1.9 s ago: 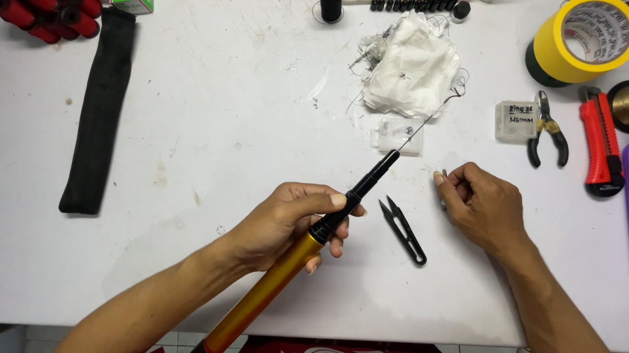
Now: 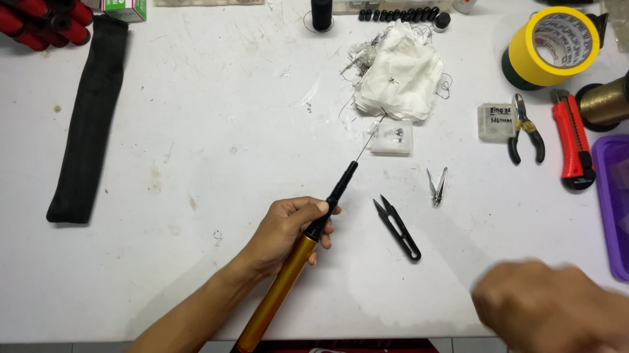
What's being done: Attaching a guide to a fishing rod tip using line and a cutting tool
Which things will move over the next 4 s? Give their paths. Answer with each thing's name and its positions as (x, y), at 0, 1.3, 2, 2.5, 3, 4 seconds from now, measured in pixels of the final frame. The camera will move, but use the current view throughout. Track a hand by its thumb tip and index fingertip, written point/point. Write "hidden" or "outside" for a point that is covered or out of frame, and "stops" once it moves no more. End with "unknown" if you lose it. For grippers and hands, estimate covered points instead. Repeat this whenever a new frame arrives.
gold and black telescopic fishing rod: (309, 239) (328, 262) (280, 203) (287, 200) (262, 192) (258, 193)
silver nail clipper: (437, 188) (437, 188) (436, 175) (436, 179) (347, 139) (312, 97)
left hand: (327, 206)/(340, 215) (350, 229)/(365, 216) (289, 168)/(297, 155) (296, 165)/(302, 154) (263, 160)/(273, 147) (260, 161)/(269, 149)
right hand: (511, 305)/(501, 319) (387, 197)/(368, 193) (420, 178)/(441, 174) (436, 182)/(444, 184) (351, 136)/(357, 132) (316, 105)/(329, 88)

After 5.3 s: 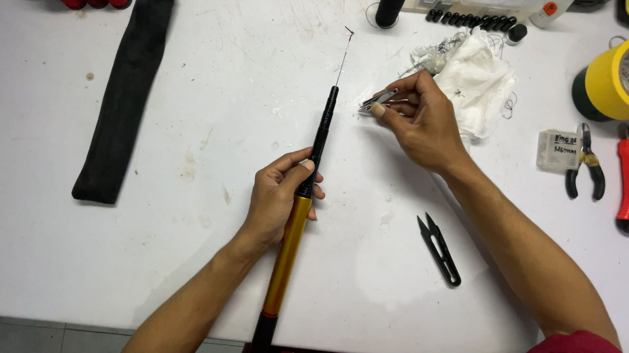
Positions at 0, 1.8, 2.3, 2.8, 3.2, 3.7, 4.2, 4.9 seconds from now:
gold and black telescopic fishing rod: (303, 199) (303, 199) (303, 199) (312, 205) (350, 228) (356, 232) stops
silver nail clipper: (378, 100) (372, 107) (372, 108) (418, 129) (495, 157) (489, 160) stops
left hand: (310, 164)/(319, 151) (311, 164)/(319, 152) (312, 165)/(319, 152) (321, 171)/(328, 156) (366, 193)/(369, 177) (369, 201)/(375, 185) stops
right hand: (377, 108)/(391, 89) (368, 112)/(381, 96) (369, 110)/(380, 98) (417, 136)/(431, 120) (489, 165)/(513, 156) (485, 165)/(503, 161) stops

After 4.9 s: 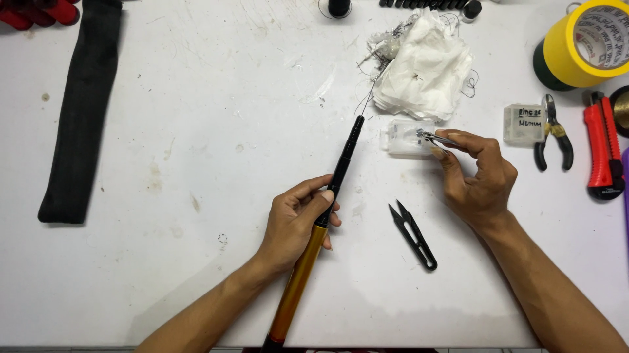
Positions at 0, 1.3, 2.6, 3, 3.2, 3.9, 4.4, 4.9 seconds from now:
gold and black telescopic fishing rod: (319, 228) (348, 234) (363, 236) stops
silver nail clipper: (442, 140) (443, 181) (417, 205) stops
left hand: (328, 197)/(336, 180) (369, 182)/(376, 206) (387, 195)/(398, 198) stops
right hand: (441, 145)/(456, 139) (441, 193)/(465, 183) (414, 220)/(444, 207) (412, 220)/(442, 206) stops

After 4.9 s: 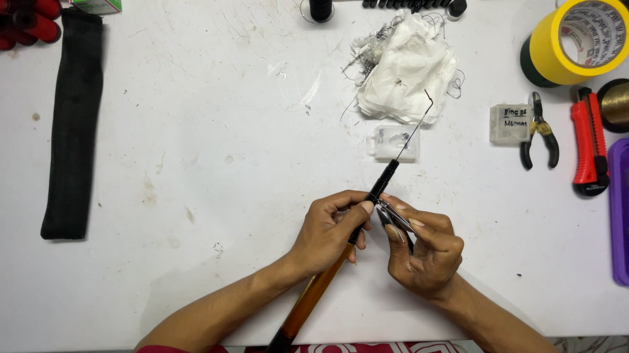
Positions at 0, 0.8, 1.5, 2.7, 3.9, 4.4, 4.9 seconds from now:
gold and black telescopic fishing rod: (349, 245) (349, 245) (348, 245) (326, 230) (325, 232) (326, 233) (334, 240)
silver nail clipper: (395, 217) (395, 216) (396, 215) (422, 182) (419, 182) (421, 183) (399, 204)
left hand: (371, 206)/(384, 204) (370, 206)/(383, 204) (370, 205)/(382, 206) (342, 192)/(355, 186) (343, 194)/(356, 188) (342, 195)/(357, 191) (352, 202)/(367, 197)
right hand: (393, 229)/(417, 221) (395, 228)/(418, 221) (394, 229)/(417, 219) (425, 192)/(442, 169) (417, 189)/(434, 176) (425, 187)/(438, 176) (399, 213)/(418, 199)

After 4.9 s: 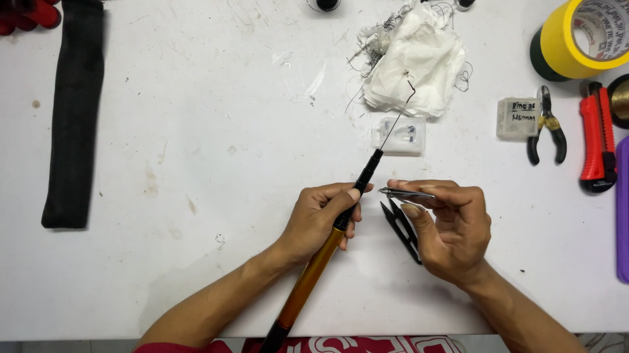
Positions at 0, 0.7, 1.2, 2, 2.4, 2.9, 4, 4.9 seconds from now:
silver nail clipper: (406, 195) (396, 198) (393, 200) stops
right hand: (405, 204)/(425, 190) (390, 208)/(409, 197) (388, 209)/(408, 203) (386, 209)/(405, 202) (386, 209)/(404, 202) (384, 210)/(404, 204) stops

